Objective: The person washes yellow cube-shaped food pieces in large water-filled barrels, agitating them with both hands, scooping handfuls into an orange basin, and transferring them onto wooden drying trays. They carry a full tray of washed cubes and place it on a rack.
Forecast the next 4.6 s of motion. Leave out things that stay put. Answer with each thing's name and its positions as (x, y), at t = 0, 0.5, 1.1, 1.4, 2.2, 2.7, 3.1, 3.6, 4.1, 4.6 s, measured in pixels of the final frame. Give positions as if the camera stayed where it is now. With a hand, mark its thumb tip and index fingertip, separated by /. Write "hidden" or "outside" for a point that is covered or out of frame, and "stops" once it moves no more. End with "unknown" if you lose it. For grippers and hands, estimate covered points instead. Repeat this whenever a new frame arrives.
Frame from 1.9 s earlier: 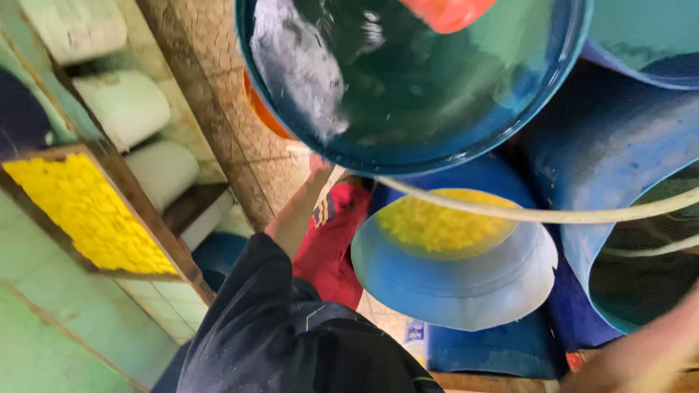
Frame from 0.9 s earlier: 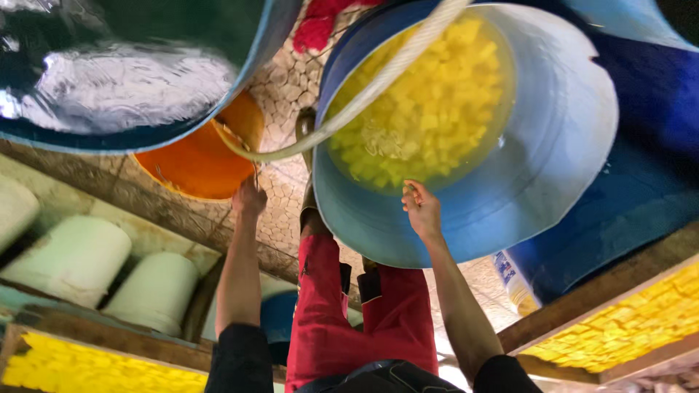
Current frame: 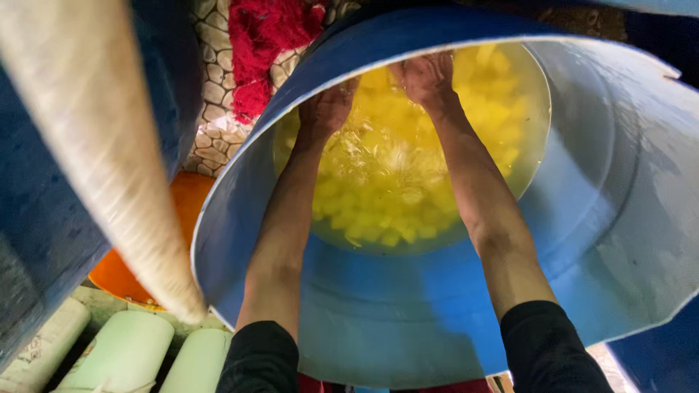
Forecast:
handful of yellow cubes: hidden hidden (361, 151) (384, 187) (178, 306) (178, 280) (178, 261) (178, 239) stops
left hand: (363, 72)/(356, 49) (341, 70)/(335, 50) (360, 109)/(369, 100) (385, 154)/(403, 152) (181, 290)/(206, 271) (192, 226)/(205, 216) (225, 222)/(223, 213) (214, 227)/(202, 221) (222, 225)/(189, 226) (359, 190)/(315, 182)
right hand: (382, 59)/(387, 41) (402, 50)/(380, 38) (375, 107)/(374, 106) (401, 157)/(395, 149) (161, 306)/(178, 276) (210, 249)/(230, 246) (288, 290)/(320, 272) (270, 195)/(285, 126) (478, 232)/(479, 216) (469, 176)/(495, 159)

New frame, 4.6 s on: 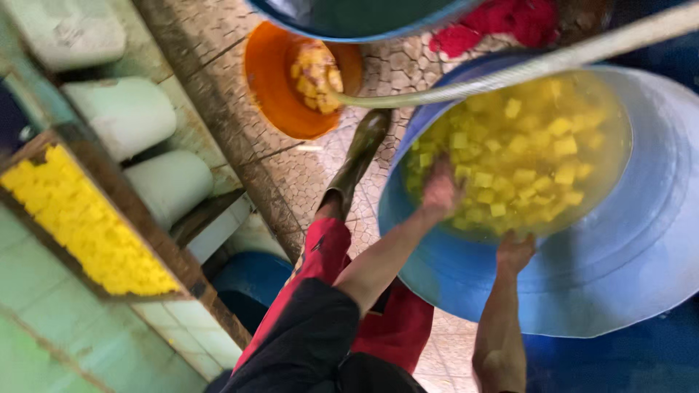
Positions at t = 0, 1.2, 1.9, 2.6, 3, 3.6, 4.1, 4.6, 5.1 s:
handful of yellow cubes: hidden hidden (435, 201) (432, 198) (445, 206) (363, 216) (301, 110) hidden hidden
left hand: (472, 168)/(453, 138) (430, 159)/(423, 155) (456, 182)/(440, 174) (464, 171)/(461, 180) (471, 188)/(472, 199) (353, 192)/(372, 195) (301, 88)/(303, 97) (428, 228)/(432, 200) (428, 153)/(414, 128)
right hand: (512, 220)/(533, 223) (470, 209)/(468, 213) (482, 202)/(477, 197) (463, 194)/(454, 188) (471, 203)/(464, 198) (375, 210)/(393, 205) (302, 106)/(313, 106) (494, 240)/(504, 241) (484, 216)/(491, 218)

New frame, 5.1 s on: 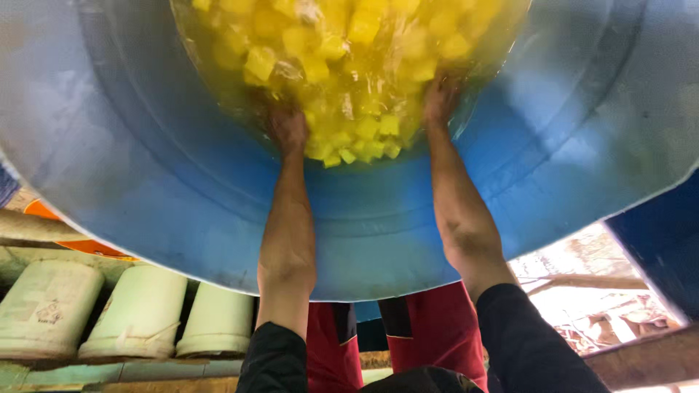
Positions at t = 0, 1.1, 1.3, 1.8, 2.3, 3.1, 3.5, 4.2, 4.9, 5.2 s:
handful of yellow cubes: hidden (358, 138) (358, 136) (351, 133) (388, 142) (163, 224) hidden hidden hidden hidden
left hand: (291, 81)/(251, 77) (331, 107)/(340, 109) (335, 104)/(347, 105) (333, 97)/(352, 99) (349, 109)/(382, 97) (140, 221)/(162, 201) (153, 280)/(152, 279) outside outside outside
right hand: (440, 52)/(455, 41) (386, 94)/(383, 98) (380, 98)/(371, 103) (363, 98)/(360, 94) (408, 100)/(406, 99) (124, 216)/(142, 198) (163, 297)/(173, 276) outside outside outside

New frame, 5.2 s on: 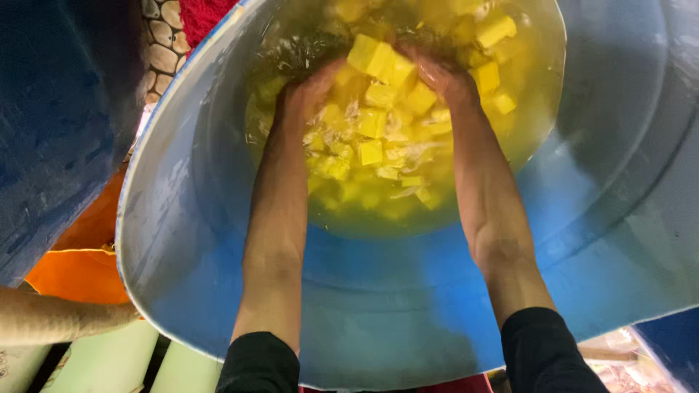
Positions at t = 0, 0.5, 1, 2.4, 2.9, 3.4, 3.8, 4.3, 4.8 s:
handful of yellow cubes: (379, 82) (374, 153) (398, 216) hidden hidden hidden hidden hidden hidden
left hand: (356, 59)/(372, 34) (365, 106)/(378, 117) (371, 177)/(404, 175) (302, 124)/(250, 115) (304, 123)/(295, 116) (334, 155)/(319, 150) (342, 169)/(339, 168) (348, 172)/(355, 181) (360, 176)/(373, 182)
right hand: (412, 52)/(392, 35) (393, 108)/(381, 107) (422, 183)/(405, 178) (501, 122)/(535, 115) (449, 134)/(469, 131) (410, 155)/(402, 158) (401, 160)/(390, 163) (393, 164)/(379, 168) (384, 171)/(369, 174)

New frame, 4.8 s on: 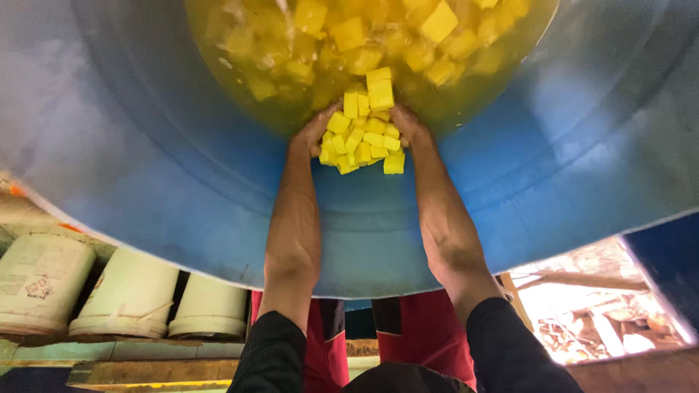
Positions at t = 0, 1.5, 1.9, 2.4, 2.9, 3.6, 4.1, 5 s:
handful of yellow cubes: (364, 131) (148, 208) hidden hidden hidden hidden hidden hidden
handful of yellow cubes: hidden hidden hidden hidden hidden (346, 37) (345, 100) (203, 282)
left hand: (348, 98)/(364, 105) (110, 196)/(141, 179) (99, 257)/(92, 239) outside outside outside (333, 45)/(361, 63) (192, 249)/(216, 228)
right hand: (375, 92)/(361, 98) (86, 176)/(104, 161) (112, 271)/(124, 249) outside outside outside (349, 59)/(350, 43) (145, 302)/(154, 238)

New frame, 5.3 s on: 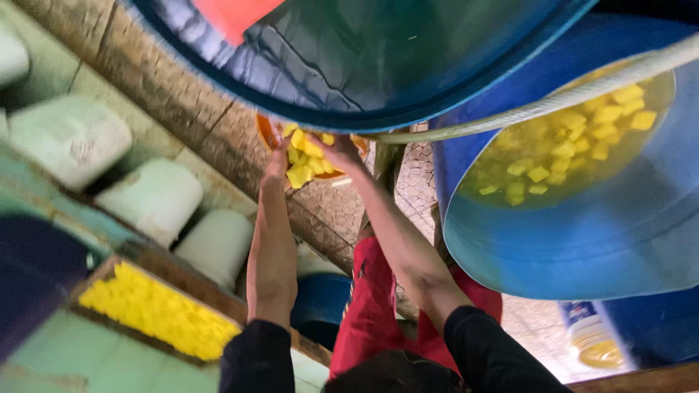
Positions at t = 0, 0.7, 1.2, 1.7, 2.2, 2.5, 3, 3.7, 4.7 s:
handful of yellow cubes: hidden hidden hidden hidden hidden (440, 191) (460, 199) (329, 200) hidden
left hand: (290, 132)/(303, 131) (501, 104)/(481, 71) (456, 115)/(431, 104) (442, 149)/(418, 142) (457, 167)/(444, 160) (449, 171)/(442, 171) (471, 182)/(464, 191) (323, 189)/(323, 178) (559, 90)/(564, 50)
right hand: (305, 138)/(321, 116) (597, 156)/(611, 164) (529, 164)/(533, 162) (494, 173)/(492, 166) (472, 181)/(466, 174) (460, 178)/(447, 174) (478, 184)/(468, 182) (332, 185)/(334, 172) (582, 115)/(614, 112)

